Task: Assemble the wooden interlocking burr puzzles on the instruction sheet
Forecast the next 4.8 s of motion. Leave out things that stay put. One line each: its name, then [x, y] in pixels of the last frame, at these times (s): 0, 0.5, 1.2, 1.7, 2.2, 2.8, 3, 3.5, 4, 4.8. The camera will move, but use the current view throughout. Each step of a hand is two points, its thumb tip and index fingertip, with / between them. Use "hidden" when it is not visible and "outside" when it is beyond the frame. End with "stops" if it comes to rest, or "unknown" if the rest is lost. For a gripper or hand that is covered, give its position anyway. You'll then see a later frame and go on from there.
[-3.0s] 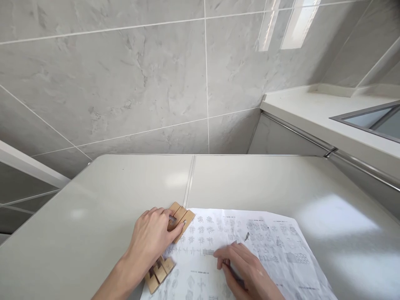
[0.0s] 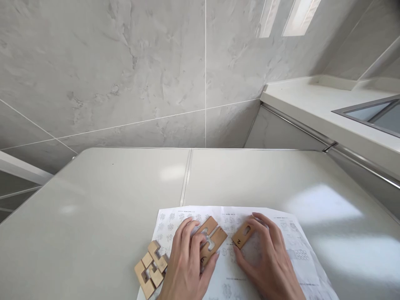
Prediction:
flat wooden piece with notched slot, marked 3: [213, 244] [222, 258] [228, 263] [229, 262] [228, 268] [228, 269] [233, 272] [233, 272] [234, 274] [234, 276]
flat wooden piece with oval slot, marked 2: [244, 232] [247, 233] [245, 252] [245, 252] [244, 263] [243, 265] [234, 278] [235, 277] [237, 278] [238, 281]
left hand: [211, 250]/[209, 246] [215, 261]/[214, 271] [220, 265]/[219, 282] [222, 266]/[221, 283] [224, 269]/[213, 282] [224, 271]/[212, 284] [225, 273]/[222, 284] [227, 273]/[228, 287] [228, 276]/[237, 286] [228, 278]/[234, 290]
right hand: [241, 242]/[246, 221] [243, 244]/[250, 225] [267, 276]/[242, 238] [265, 292]/[240, 236] outside/[238, 249] outside/[236, 248] outside/[229, 251] outside/[227, 245] outside/[227, 248] outside/[228, 252]

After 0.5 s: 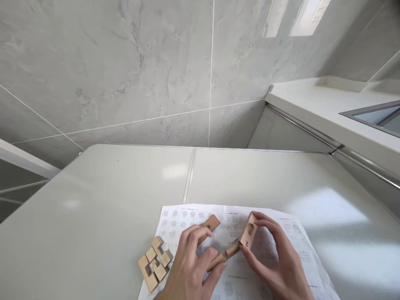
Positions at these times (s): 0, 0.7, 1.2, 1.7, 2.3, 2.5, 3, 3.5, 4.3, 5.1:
flat wooden piece with notched slot, marked 3: [224, 255] [231, 259] [232, 259] [231, 264] [231, 266] [235, 268] [235, 269] [237, 270] [236, 273] [238, 274]
flat wooden piece with oval slot, marked 2: [249, 232] [248, 249] [247, 250] [246, 260] [246, 262] [236, 274] [237, 274] [239, 275] [240, 278] [241, 279]
left hand: [217, 258]/[216, 267] [223, 261]/[221, 278] [225, 262]/[223, 278] [227, 265]/[215, 277] [227, 266]/[214, 279] [228, 269]/[224, 280] [230, 269]/[230, 283] [231, 272]/[239, 283] [230, 274]/[236, 287] [231, 277]/[236, 289]
right hand: [246, 242]/[253, 224] [270, 273]/[245, 236] [267, 289]/[243, 234] outside/[240, 247] outside/[238, 246] outside/[231, 248] outside/[229, 243] outside/[229, 245] outside/[230, 249] outside/[233, 254]

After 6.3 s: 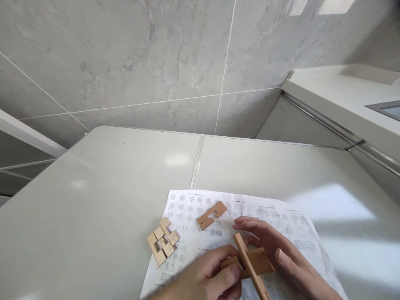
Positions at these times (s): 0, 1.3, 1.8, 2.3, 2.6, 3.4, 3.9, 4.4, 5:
flat wooden piece with notched slot, marked 1: [211, 215] [245, 205] [262, 237] [258, 249] [256, 253] [271, 260] [260, 249] [256, 248] [253, 255]
flat wooden piece with notched slot, marked 3: [248, 264] [243, 260] [232, 255] [227, 251] [227, 247] [230, 253] [229, 247] [228, 246] [233, 248]
flat wooden piece with oval slot, marked 2: [251, 266] [245, 258] [240, 256] [241, 254] [239, 253] [249, 262] [243, 254] [241, 253] [253, 253]
left hand: [244, 265]/[254, 275] [231, 264]/[245, 266] [231, 261]/[231, 265] [231, 256]/[229, 263] [229, 249]/[226, 260] [235, 255]/[231, 264] [232, 251]/[230, 262] [234, 249]/[230, 262] [237, 247]/[237, 260]
right hand: [274, 248]/[243, 227] [255, 206]/[250, 213] [266, 215]/[256, 224] [259, 225]/[253, 236] [257, 229]/[249, 238] [253, 229]/[243, 239] [251, 217]/[245, 230] [251, 216]/[247, 230] [250, 229]/[235, 229]

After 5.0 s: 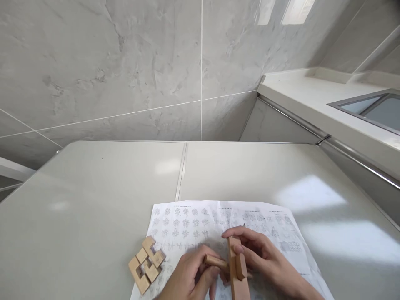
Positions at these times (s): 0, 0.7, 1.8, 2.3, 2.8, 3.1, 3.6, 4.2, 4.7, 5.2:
flat wooden piece with notched slot, marked 1: [238, 270] [231, 269] [238, 284] [240, 289] [240, 293] [239, 295] [241, 298] [232, 292] [221, 273] [222, 281]
flat wooden piece with notched slot, marked 3: [220, 265] [219, 265] [224, 276] [226, 281] [226, 281] [225, 281] [228, 283] [224, 275] [223, 269] [224, 269]
flat wooden piece with oval slot, marked 2: [239, 268] [230, 265] [238, 277] [240, 282] [241, 286] [241, 287] [244, 289] [237, 284] [230, 276] [230, 273]
left hand: [222, 264]/[226, 276] [213, 259]/[218, 275] [216, 264]/[221, 283] [221, 269]/[226, 287] [222, 272]/[224, 293] [222, 272]/[224, 292] [225, 274]/[228, 294] [216, 261]/[227, 264] [222, 279]/[217, 237] outside/[220, 237]
right hand: [233, 242]/[222, 242] [236, 247]/[225, 254] [236, 262]/[228, 264] [237, 269]/[231, 272] [236, 272]/[232, 273] [235, 270]/[233, 272] [239, 274]/[236, 276] [236, 269]/[232, 271] [229, 258]/[228, 263] [230, 255]/[228, 263]

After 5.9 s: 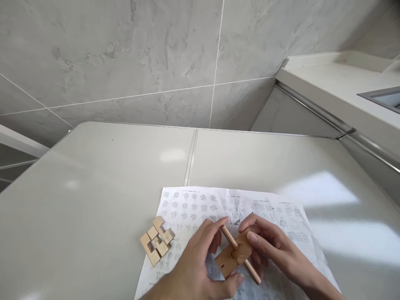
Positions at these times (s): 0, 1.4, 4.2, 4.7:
flat wooden piece with notched slot, marked 1: [233, 255] [305, 205] [310, 217] [310, 217]
flat wooden piece with notched slot, marked 3: [239, 253] [304, 207] [309, 219] [309, 219]
flat wooden piece with oval slot, marked 2: [241, 253] [303, 206] [309, 220] [309, 220]
pale wooden bar with wide notch: [149, 250] hidden [141, 253] [186, 290]
pale wooden bar with narrow notches: [157, 241] hidden [149, 240] [198, 281]
pale wooden bar with two notches: [163, 230] hidden [159, 231] [208, 273]
left hand: [238, 281]/[233, 223] [234, 260]/[241, 255] [163, 237]/[154, 215] [208, 287]/[206, 251]
right hand: [246, 233]/[240, 238] [311, 212]/[313, 208] unknown

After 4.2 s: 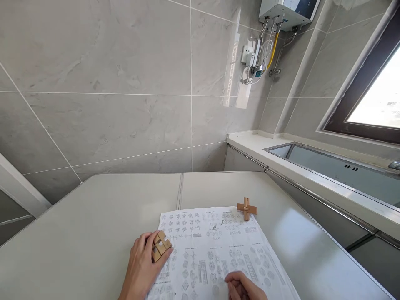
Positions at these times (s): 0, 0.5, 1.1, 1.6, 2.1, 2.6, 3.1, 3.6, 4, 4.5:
pale wooden bar with wide notch: [155, 253] [187, 263] [204, 269] [205, 266] [208, 272] [213, 282] [212, 286] [214, 286] stops
pale wooden bar with narrow notches: [159, 245] [193, 259] [210, 270] [210, 264] [212, 269] [217, 280] [216, 283] [219, 283] stops
pale wooden bar with two notches: [165, 240] [199, 256] [218, 271] [220, 268] [218, 268] [220, 270] [218, 271] stops
left hand: [167, 246]/[160, 234] [200, 273]/[198, 247] outside/[214, 252] [208, 288]/[212, 248] [213, 294]/[217, 254] outside/[221, 266] outside/[222, 267] outside/[223, 270] outside/[222, 267] outside/[223, 268]

